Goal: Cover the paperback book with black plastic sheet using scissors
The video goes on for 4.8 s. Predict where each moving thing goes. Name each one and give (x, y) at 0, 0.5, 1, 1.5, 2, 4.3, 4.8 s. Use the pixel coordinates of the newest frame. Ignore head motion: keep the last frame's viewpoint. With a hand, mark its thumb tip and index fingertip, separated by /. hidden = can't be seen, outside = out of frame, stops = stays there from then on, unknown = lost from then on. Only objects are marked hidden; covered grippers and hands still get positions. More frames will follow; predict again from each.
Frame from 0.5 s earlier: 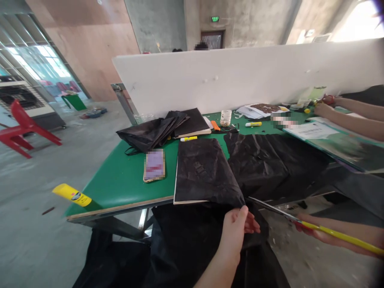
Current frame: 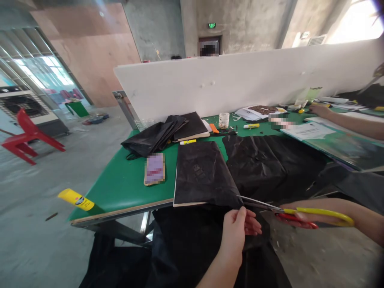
left hand: (245, 205)/(254, 216) (245, 206)/(254, 215) (245, 207)/(253, 217) (246, 210)/(254, 222) (246, 213)/(255, 225) (244, 225)/(255, 237) (243, 226)/(254, 239)

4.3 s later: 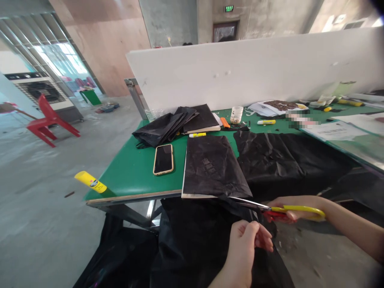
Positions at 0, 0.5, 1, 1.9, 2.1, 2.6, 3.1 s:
scissors with red and yellow handles: hidden hidden (279, 211) (261, 204) (260, 203) (261, 204) (248, 203)

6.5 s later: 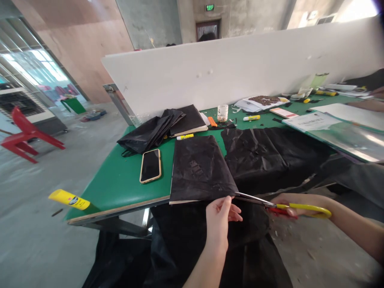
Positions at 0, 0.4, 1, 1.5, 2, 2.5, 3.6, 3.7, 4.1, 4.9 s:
scissors with red and yellow handles: (284, 208) (281, 205) (288, 205) (279, 200) (276, 197) (275, 197) (295, 199) (296, 200) (274, 212) (274, 199)
left hand: (232, 195)/(236, 198) (238, 201)/(241, 197) (238, 205)/(239, 196) (240, 209)/(241, 197) (242, 210)/(244, 197) (245, 215)/(252, 212) (222, 238)/(228, 237) (218, 237)/(224, 237) (217, 239)/(222, 230) (226, 195)/(232, 194)
right hand: (292, 214)/(281, 216) (289, 210)/(281, 217) (295, 211)/(286, 218) (288, 207)/(278, 213) (284, 205)/(274, 211) (283, 204)/(276, 209) unknown

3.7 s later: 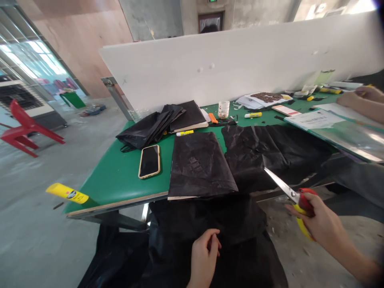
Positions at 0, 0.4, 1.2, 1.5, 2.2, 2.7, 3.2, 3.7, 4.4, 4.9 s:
scissors with red and yellow handles: (295, 198) (273, 209) (273, 196) (268, 194) (261, 197) (262, 196) (264, 196) (265, 194) (265, 191) (268, 189)
left hand: (215, 233)/(221, 233) (214, 234)/(220, 226) (225, 192)/(231, 190) (225, 192)/(231, 192) (225, 193)/(231, 193) (225, 193)/(231, 193) (225, 194)/(230, 194) (225, 217)/(231, 217) (185, 248)/(190, 246) (185, 248)/(191, 246)
right hand: (290, 209)/(295, 198) (270, 211)/(278, 198) (273, 200)/(282, 191) (266, 198)/(273, 190) (256, 202)/(266, 194) (262, 200)/(268, 193) (264, 200)/(270, 193) (265, 198)/(270, 191) (265, 191)/(270, 187) (271, 187)/(275, 187)

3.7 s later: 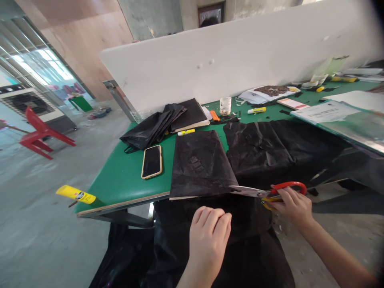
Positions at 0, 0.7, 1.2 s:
left hand: (226, 218)/(231, 219) (187, 248)/(192, 246) (187, 248)/(194, 246)
right hand: (270, 197)/(274, 190) (269, 190)/(275, 186) (276, 186)/(279, 186)

